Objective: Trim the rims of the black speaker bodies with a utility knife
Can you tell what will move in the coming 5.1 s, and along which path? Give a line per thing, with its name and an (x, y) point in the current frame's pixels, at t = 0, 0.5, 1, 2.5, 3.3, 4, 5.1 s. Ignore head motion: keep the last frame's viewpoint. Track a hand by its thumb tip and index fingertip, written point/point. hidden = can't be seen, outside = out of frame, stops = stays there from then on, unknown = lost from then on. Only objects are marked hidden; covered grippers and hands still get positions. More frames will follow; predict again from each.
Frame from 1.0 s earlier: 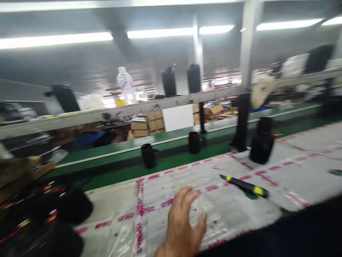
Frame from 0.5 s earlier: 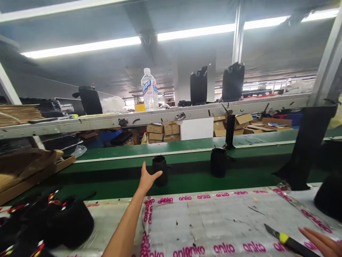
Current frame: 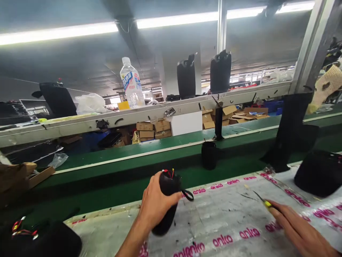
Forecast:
black and yellow utility knife: (270, 206) outside outside outside outside outside outside
black speaker body: (167, 202) outside outside outside outside outside outside
left hand: (175, 193)/(164, 173) outside/(187, 226) outside/(189, 227) outside/(192, 229) outside/(192, 232) outside/(192, 231) outside/(195, 237)
right hand: (269, 210)/(262, 204) outside/(225, 256) outside outside outside outside outside

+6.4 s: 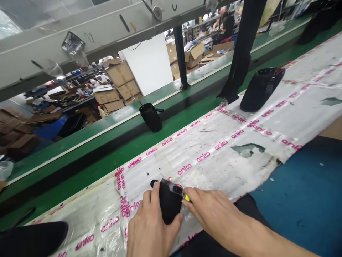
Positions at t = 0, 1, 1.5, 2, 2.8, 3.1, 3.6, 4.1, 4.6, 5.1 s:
black and yellow utility knife: (186, 198) (191, 201) (187, 200) (183, 196) (178, 190) (178, 195) (176, 211) (180, 208) (178, 206) (183, 216)
black speaker body: (170, 207) (174, 209) (173, 211) (173, 212) (172, 206) (168, 216) (166, 231) (169, 230) (169, 225) (166, 227)
right hand: (188, 201)/(187, 200) (197, 203)/(194, 202) (200, 209)/(190, 200) (195, 203)/(187, 201) (189, 207)/(183, 194) (180, 200)/(181, 202) (183, 215)/(181, 217) (181, 212)/(184, 214) (187, 217)/(183, 213) (192, 221)/(183, 220)

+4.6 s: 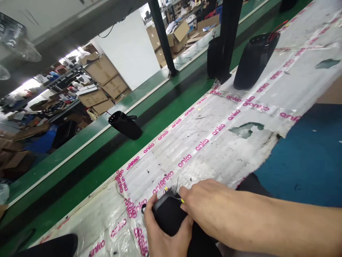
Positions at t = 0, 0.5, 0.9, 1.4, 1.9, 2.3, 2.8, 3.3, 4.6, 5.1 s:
black and yellow utility knife: (183, 201) (189, 210) (190, 213) (192, 217) (191, 215) (184, 207) (181, 212) (184, 212) (172, 213) (175, 209)
black speaker body: (176, 221) (173, 230) (158, 242) (149, 255) (170, 248) (165, 243) (162, 237) (163, 231) (161, 235) (161, 245)
left hand: (184, 206)/(156, 195) (179, 215)/(147, 195) (152, 213)/(129, 202) (140, 231)/(124, 208) (177, 227)/(158, 199) (165, 222)/(148, 204) (166, 224)/(149, 202) (169, 225)/(149, 201) (168, 224)/(147, 200) (165, 222)/(145, 199)
right hand: (194, 210)/(189, 207) (199, 214)/(190, 214) unknown

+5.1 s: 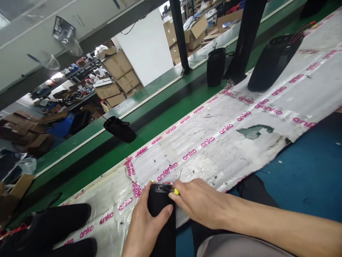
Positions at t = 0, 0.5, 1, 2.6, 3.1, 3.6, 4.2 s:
black and yellow utility knife: (176, 192) (175, 195) (174, 195) hidden hidden (198, 158) (214, 163)
black speaker body: (162, 216) (164, 219) (166, 221) (102, 183) stops
black speaker body: (120, 129) (120, 129) (120, 129) (120, 129) (99, 137) (138, 169) (188, 176)
left hand: (166, 201)/(150, 182) (165, 203)/(150, 183) (166, 203)/(151, 182) (115, 169)/(97, 168) (110, 131)/(102, 132) (144, 156)/(141, 156) (187, 181)/(176, 155)

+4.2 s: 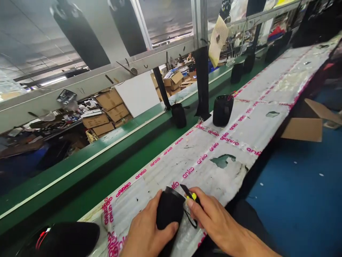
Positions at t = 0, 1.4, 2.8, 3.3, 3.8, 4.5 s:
black and yellow utility knife: (193, 198) (195, 205) (195, 202) (193, 204) (194, 205) (197, 203)
black speaker body: (169, 217) (182, 219) (180, 219) (184, 221) (185, 222) (184, 216)
left hand: (170, 224)/(160, 191) (180, 222)/(169, 198) (180, 223)/(165, 192) (183, 227)/(167, 195) (184, 227)/(168, 195) (184, 219)/(168, 192)
right hand: (191, 200)/(187, 196) (195, 208)/(199, 211) (194, 207)/(199, 210) (194, 208)/(199, 210) (196, 210)/(198, 210) (197, 208)/(202, 210)

